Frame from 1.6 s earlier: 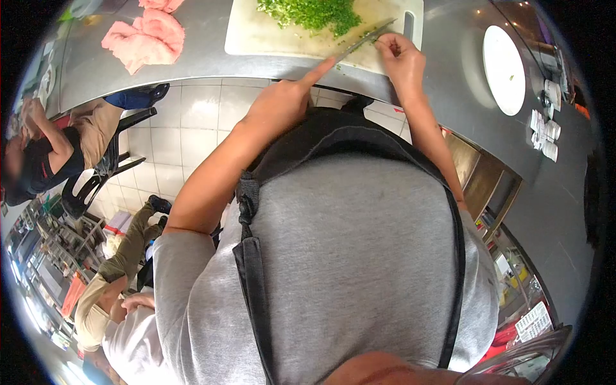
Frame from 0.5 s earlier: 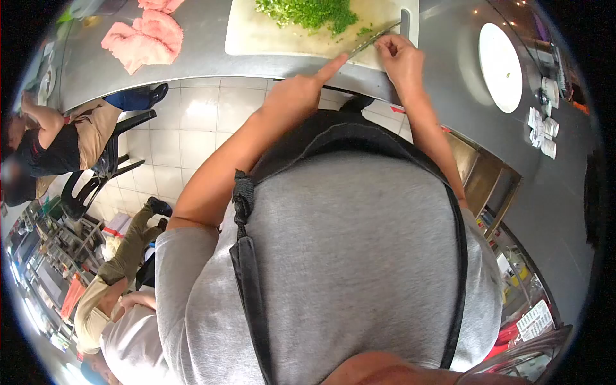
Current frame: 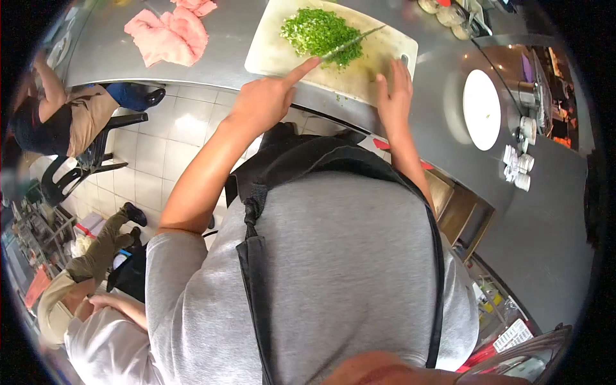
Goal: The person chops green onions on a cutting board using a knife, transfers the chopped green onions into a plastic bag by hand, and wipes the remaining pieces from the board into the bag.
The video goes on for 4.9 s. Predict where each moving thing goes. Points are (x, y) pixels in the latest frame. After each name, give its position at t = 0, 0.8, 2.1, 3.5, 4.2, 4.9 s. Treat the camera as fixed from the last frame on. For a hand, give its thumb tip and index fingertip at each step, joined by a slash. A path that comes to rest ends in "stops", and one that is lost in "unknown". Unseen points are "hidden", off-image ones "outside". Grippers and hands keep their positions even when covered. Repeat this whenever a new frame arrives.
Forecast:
black-handled kitchen knife: (341, 48) (306, 71) (210, 42) stops
left hand: (289, 93)/(315, 58) (276, 89)/(287, 31) (352, 62)/(363, 37) (332, 128)/(341, 102) (336, 97)/(348, 92) (355, 123)/(371, 103)
right hand: (380, 76)/(392, 60) (326, 61)/(314, 50) (371, 33)/(356, 31) (354, 118)/(375, 94) (384, 106)/(387, 102) (366, 122)/(347, 114)

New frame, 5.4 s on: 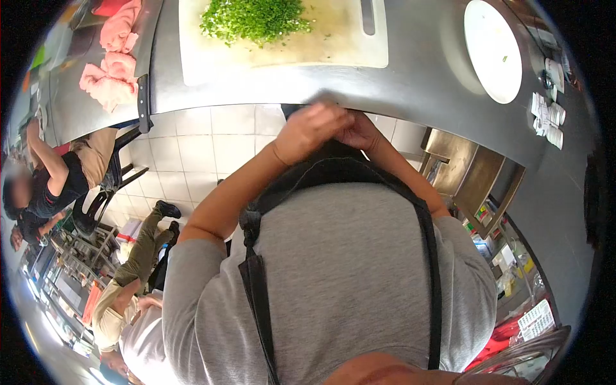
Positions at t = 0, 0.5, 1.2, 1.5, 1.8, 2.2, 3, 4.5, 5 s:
left hand: (329, 132)/(348, 116) (357, 96)/(371, 74) (389, 164)/(406, 143) (382, 124)/(402, 105) (259, 88)/(267, 65) (172, 53)/(174, 36) unknown
right hand: (339, 104)/(315, 107) (360, 106)/(341, 108) (388, 114)/(366, 112) (396, 94)/(371, 84) (295, 12)/outside (268, 13)/(258, 3) unknown

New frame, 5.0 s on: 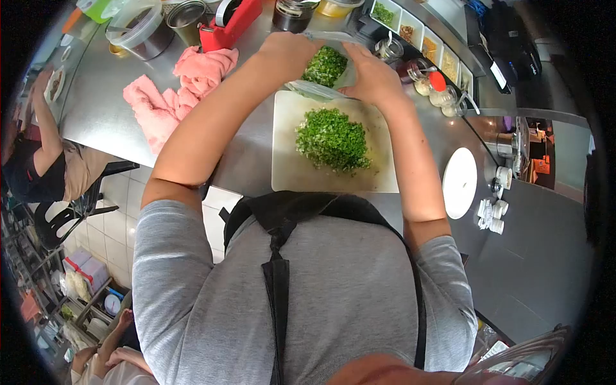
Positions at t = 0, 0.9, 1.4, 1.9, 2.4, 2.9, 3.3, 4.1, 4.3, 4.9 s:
pile of chopped green onions: (332, 140) (339, 138) (348, 133) (362, 141) (335, 55) (337, 58) (335, 134) stops
left hand: (305, 63)/(323, 45) (336, 136)/(329, 112) (350, 133)/(352, 120) (367, 121)/(374, 113) (326, 36)/(332, 34) (327, 21)/(332, 29) (341, 19)/(346, 24) (350, 16)/(356, 27) stops
right hand: (345, 86)/(345, 42) (362, 133)/(357, 123) (361, 132)/(355, 119) (389, 124)/(375, 106) (348, 38)/(343, 36) (353, 32)/(346, 27) (348, 27)/(338, 20) (351, 6)/(326, 9) (356, 10)/(330, 12) (371, 8)/(343, 5)

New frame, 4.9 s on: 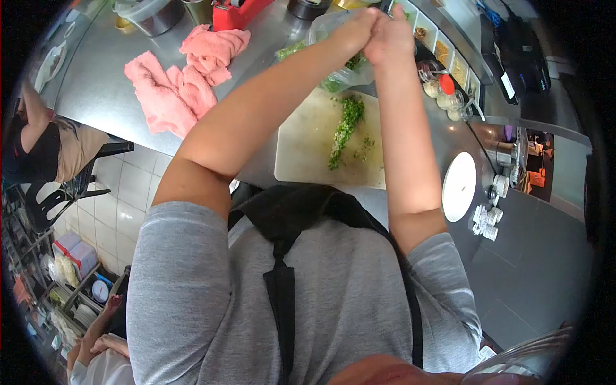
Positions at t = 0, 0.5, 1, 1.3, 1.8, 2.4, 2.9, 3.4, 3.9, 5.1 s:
left hand: (372, 10)/(379, 23) outside/(365, 5) (353, 0)/(373, 20) outside/(379, 13) (408, 32)/(404, 30) (403, 41)/(401, 23) (377, 29)/(377, 16) (350, 18)/(360, 13) outside/(369, 5) (340, 3)/(332, 2)
right hand: (393, 5)/outside (371, 3)/outside (352, 3)/outside (344, 17)/(338, 4) (393, 23)/(365, 15) (412, 25)/(374, 16) (405, 19)/(370, 11) (376, 14)/outside (350, 22)/outside (398, 42)/(394, 32)

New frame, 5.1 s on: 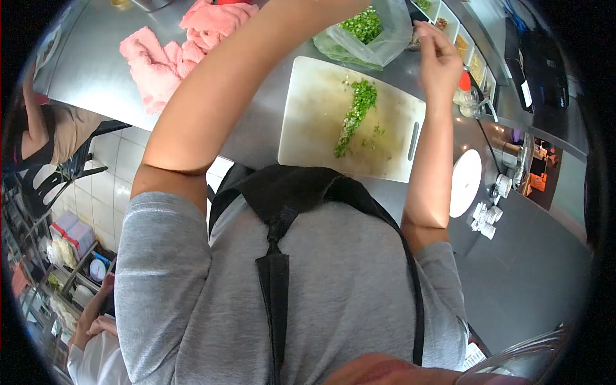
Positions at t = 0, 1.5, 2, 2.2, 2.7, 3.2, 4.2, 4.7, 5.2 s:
pile of chopped green onions: (358, 110) (361, 130) (377, 144) (381, 138) (384, 139) (387, 121) (399, 126) (395, 16) hidden
left hand: outside (387, 112)/(396, 100) (385, 136)/(392, 129) (382, 126)/(387, 119) (368, 142)/(367, 123) (383, 125)/(371, 101) (401, 116)/(401, 102) outside (414, 2)/outside
right hand: (423, 32)/(419, 22) (389, 149)/(412, 141) (398, 146)/(405, 130) (398, 135)/(403, 120) (407, 136)/(405, 122) (402, 128)/(397, 112) (417, 116)/(410, 99) (416, 3)/outside (431, 8)/outside

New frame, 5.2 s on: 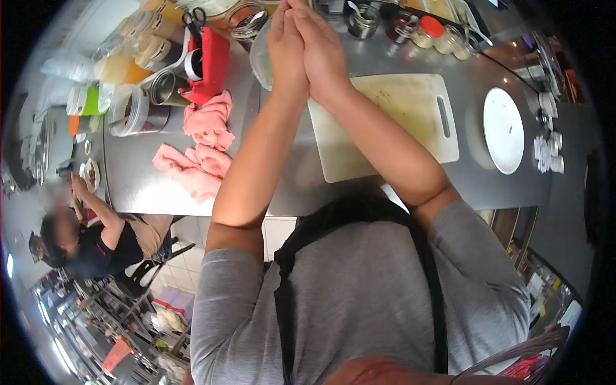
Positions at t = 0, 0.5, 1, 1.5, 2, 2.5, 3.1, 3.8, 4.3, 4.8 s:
white plastic cutting board: (383, 125) (383, 125) (383, 125) (383, 125) (383, 125) (383, 125) (383, 125) (383, 125) (388, 126) (388, 143)
left hand: (294, 18)/(297, 6) (373, 98)/(379, 87) (365, 87)/(377, 78) (379, 90)/(387, 91) (402, 110)/(398, 86) (383, 77)/(389, 72) (388, 131)/(396, 101) (457, 176)/(457, 111) (325, 128)/(323, 107) (331, 146)/(325, 129)
right hand: (302, 16)/(294, 3) (382, 89)/(385, 67) (357, 109)/(353, 77) (386, 103)/(386, 79) (407, 94)/(388, 84) (379, 114)/(388, 81) (404, 95)/(376, 89) (371, 101)/(363, 79) (448, 118)/(444, 104) (452, 162)/(447, 157)

